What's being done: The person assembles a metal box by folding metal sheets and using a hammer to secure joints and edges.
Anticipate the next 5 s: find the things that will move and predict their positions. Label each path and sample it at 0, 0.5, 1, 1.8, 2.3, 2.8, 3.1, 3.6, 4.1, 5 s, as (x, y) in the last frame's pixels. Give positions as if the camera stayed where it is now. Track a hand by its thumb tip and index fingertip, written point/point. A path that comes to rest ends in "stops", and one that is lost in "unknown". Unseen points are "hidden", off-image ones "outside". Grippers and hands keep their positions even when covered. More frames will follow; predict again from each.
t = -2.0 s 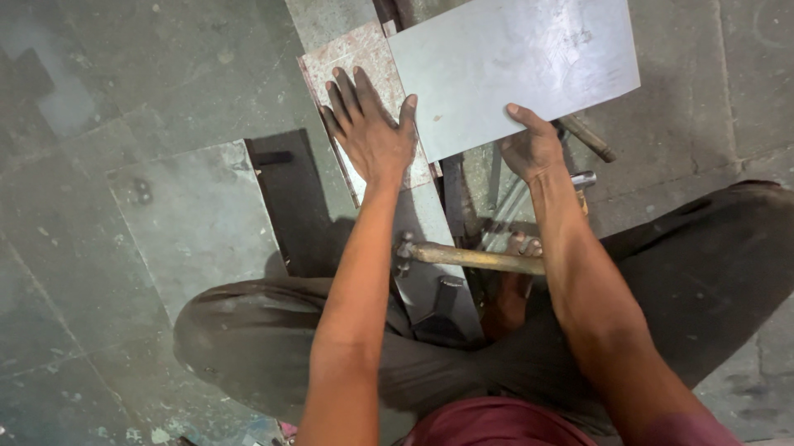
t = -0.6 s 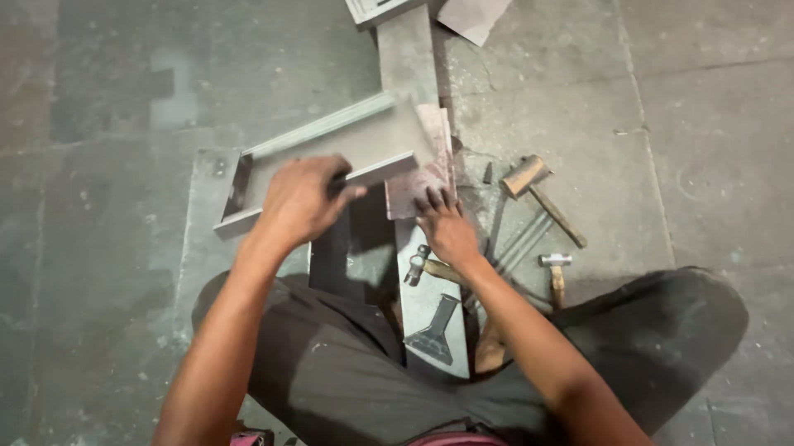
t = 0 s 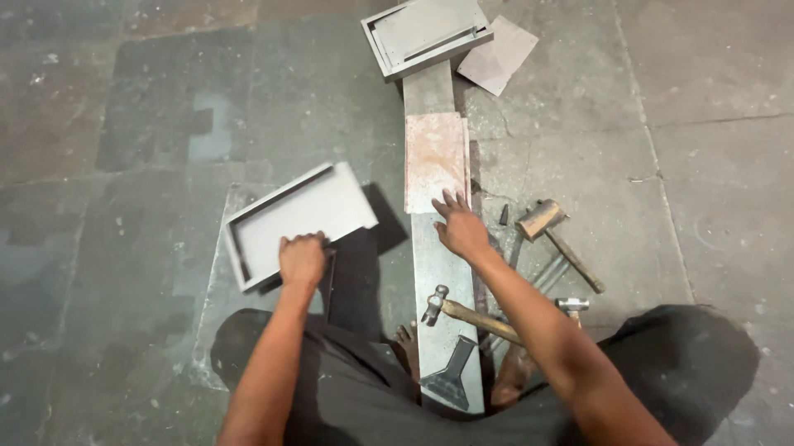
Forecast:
folded silver sheet-metal tray: (301, 224) (261, 250) (268, 232) stops
rusty flanged metal panel: (437, 161) (451, 161) (412, 186) (404, 185) (410, 178) (416, 180) (422, 180) (452, 181) (467, 196) (401, 207)
ball-peen hammer: (471, 317) (471, 317) (469, 297) (501, 238) (493, 245) (483, 254) (485, 254) (537, 273) (553, 257) (444, 203)
left hand: (333, 251)/(320, 243) (349, 232)/(334, 224) (436, 224)/(445, 191) (428, 217)/(445, 193) (430, 216)/(448, 193) (419, 219)/(445, 192) (429, 222)/(447, 196) (409, 223)/(402, 208) (401, 194)/(422, 190) (390, 205)/(395, 204)
right hand: (438, 222)/(438, 195) (476, 189)/(476, 190) (471, 312)/(484, 300) (494, 262)/(518, 242) (489, 250)/(509, 233) (479, 263)/(498, 241) (478, 259)/(499, 241) (505, 269)/(527, 253) (537, 273)/(557, 258) (456, 233)/(451, 202)

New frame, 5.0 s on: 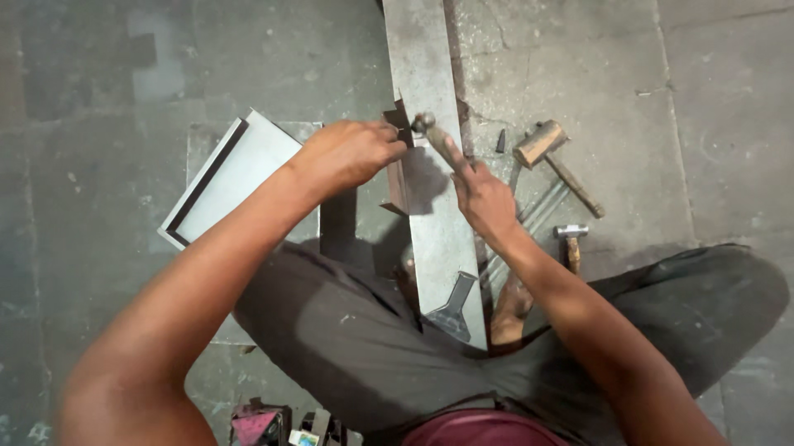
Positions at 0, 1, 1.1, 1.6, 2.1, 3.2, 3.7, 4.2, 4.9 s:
folded silver sheet-metal tray: (236, 183) (236, 183) (236, 183) (236, 183) (269, 181) (374, 204) stops
rusty flanged metal panel: (397, 159) (355, 57) (370, 30) (406, 25) (406, 25) (451, 74) (451, 44) (415, 58) (456, 41)
ball-peen hammer: (449, 151) (458, 232) (455, 237) (444, 219) (452, 221) (588, 124) stops
wide flat steel chisel: (454, 308) (454, 308) (454, 308) (454, 308) (454, 308) (454, 308) (454, 308) (454, 308) (453, 289)
long flat metal strip: hidden hidden hidden hidden hidden hidden (457, 233) (500, 165) (470, 147)
short flat steel bar: hidden hidden hidden hidden hidden (500, 225) (503, 191) stops
left hand: (379, 155)/(385, 153) (308, 64)/(314, 56) (340, 55)/(345, 52) (347, 123)/(335, 124) (304, 214)/(302, 206) (409, 114)/(392, 125) (422, 77)/(408, 88) (437, 94)/(431, 101) (448, 279)/(434, 269)
right hand: (454, 183)/(449, 147) (477, 219)/(483, 198) (479, 224)/(480, 201) (451, 224)/(465, 199) (449, 224)/(463, 216) (483, 253)/(488, 225) (443, 255)/(444, 255) (508, 245)/(521, 239) (493, 267)/(513, 255)

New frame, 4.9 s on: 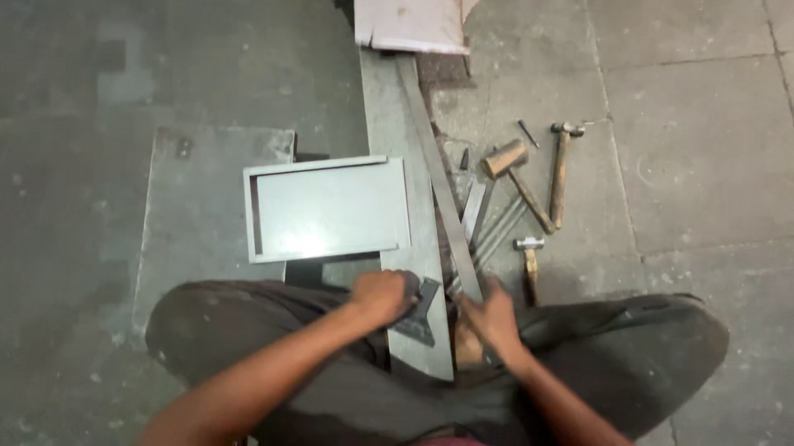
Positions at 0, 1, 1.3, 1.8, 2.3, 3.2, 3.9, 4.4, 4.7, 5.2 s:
wide flat steel chisel: (418, 310) (323, 249) (331, 249) (335, 186) (384, 198) (389, 193) (378, 187) (381, 212) stops
heavy hammer with yellow handle: (531, 265) (521, 253) (514, 254) (573, 129) (500, 234) (515, 153) (459, 183) (557, 114) (584, 101) (644, 73)
long flat metal strip: (439, 180) (377, 177) stops
left hand: (414, 303)/(401, 292) (348, 252)/(357, 242) (355, 253)/(361, 250) (353, 157)/(346, 169) (398, 198)/(387, 181) (399, 198)/(391, 178) (388, 199)/(383, 183) (394, 217)/(387, 199) stops
right hand: (458, 291)/(477, 278) (511, 260)/(522, 261) (502, 288)/(516, 271) (529, 176)/(556, 162) (484, 269)/(515, 243) (495, 219)/(513, 212) (462, 229)/(480, 219) (495, 202)/(507, 181) (461, 225)/(474, 202) (543, 186)/(563, 174)

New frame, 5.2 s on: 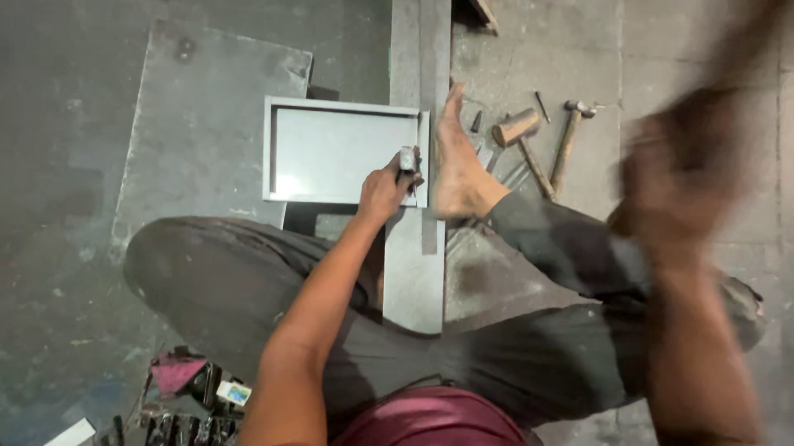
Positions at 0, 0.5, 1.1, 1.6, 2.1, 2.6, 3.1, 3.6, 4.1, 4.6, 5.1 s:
wide flat steel chisel: (409, 168) (419, 157) (413, 142) (417, 168) (405, 170) (411, 159) (414, 164) (415, 164) (415, 166) (421, 138) (413, 138)
heavy hammer with yellow handle: (732, 68) (470, 164) (476, 152) (727, 165) (515, 153) (530, 154) (665, 161) (721, 23) (481, 154) (678, 142) outside
left hand: (413, 174)/(410, 157) (422, 155)/(412, 140) (425, 155)/(411, 139) (424, 175)/(415, 154) (411, 174)/(398, 160) (419, 168)/(406, 151) (420, 176)/(410, 158) (425, 174)/(411, 156) (426, 165)/(409, 149) (427, 147)/(414, 130) (422, 147)/(412, 127)
right hand: (616, 163)/(632, 155) (489, 206)/(514, 182) (495, 206)/(512, 193) (702, 165)/(708, 152) (509, 204)/(531, 182) (517, 207)/(543, 214) (576, 209)/(596, 188) (630, 112)/(632, 121) (495, 200)/(514, 184) (539, 165)/(559, 144) (713, 138)/(691, 135)

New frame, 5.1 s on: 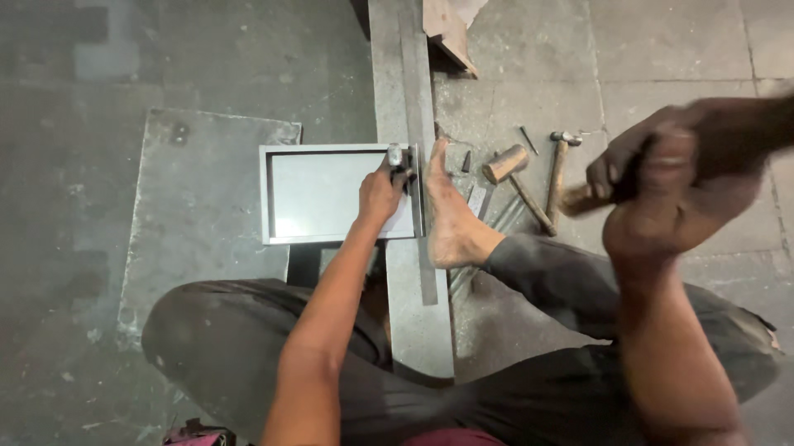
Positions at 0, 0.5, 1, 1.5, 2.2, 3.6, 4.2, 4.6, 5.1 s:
wide flat steel chisel: (397, 165) (385, 164) (394, 160) (394, 160) (394, 160) (439, 194) (438, 201) (431, 202) (426, 193)
heavy hammer with yellow handle: (707, 142) (489, 155) (445, 209) (446, 216) (447, 227) stops
wooden mallet: (515, 178) (515, 178) (515, 178) (515, 178) (515, 178) (704, 207) (707, 255) (658, 172) (572, 194)
long flat metal strip: (417, 149) (417, 149) (417, 149) (495, 142) hidden hidden hidden hidden hidden
large gray metal plate: (205, 204) (205, 204) (205, 204) (210, 228) (270, 174) stops
left hand: (407, 172)/(397, 154) (400, 164)/(391, 165) (141, 151)/(124, 151) (177, 206)/(137, 205) (407, 190)/(376, 197) (426, 198)/(412, 195) (425, 206)/(411, 204) (423, 199)/(406, 200) (418, 190)/(394, 198)
right hand: (637, 153)/(622, 151) (488, 198)/(507, 183) (444, 216)/(448, 209) (526, 277)/(541, 269) (438, 241)/(440, 238) (661, 251)/(655, 256) (668, 255)/(660, 252) (602, 248)/(601, 252) (527, 264)/(534, 265)

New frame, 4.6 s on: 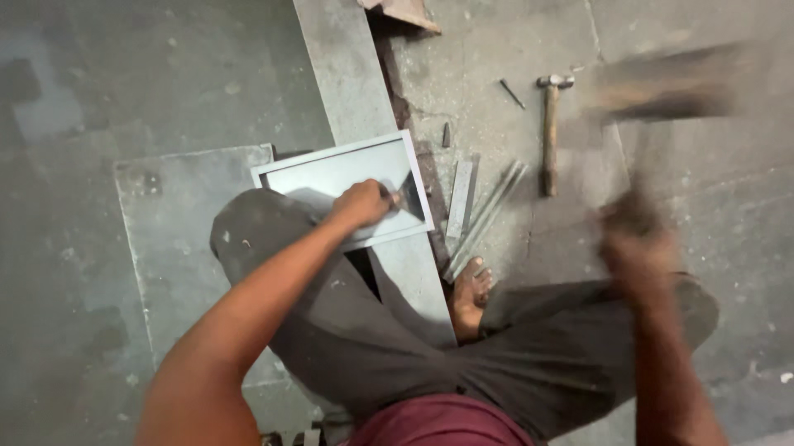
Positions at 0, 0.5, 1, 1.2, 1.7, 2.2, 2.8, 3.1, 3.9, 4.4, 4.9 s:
wide flat steel chisel: (402, 198) (397, 188) (398, 190) (401, 186) (396, 181) (402, 176) (407, 213) (412, 207) (414, 205) (412, 192) (411, 192)
wooden mallet: (658, 111) (556, 159) (520, 192) (464, 212) (459, 127) (467, 160) (509, 224) (483, 223) (464, 194) (456, 175) (430, 164)
left hand: (400, 193)/(386, 196) (396, 183)/(374, 196) (394, 190)/(376, 205) (398, 187)/(376, 199) (393, 177)/(374, 192) (394, 176)/(377, 188) (400, 202)/(388, 207) (401, 200)/(391, 209) (401, 200)/(390, 209) (397, 185)/(388, 197) (395, 186)/(387, 198)
right hand: (605, 217)/(608, 219) (521, 246)/(532, 244) (487, 270)/(500, 270) (455, 285)/(471, 263) (463, 219)/(475, 208) (483, 245)/(502, 215) (478, 272)/(500, 257) (457, 276)/(483, 256) (444, 250)/(460, 233) (433, 224)/(456, 203) (432, 227)/(442, 206)

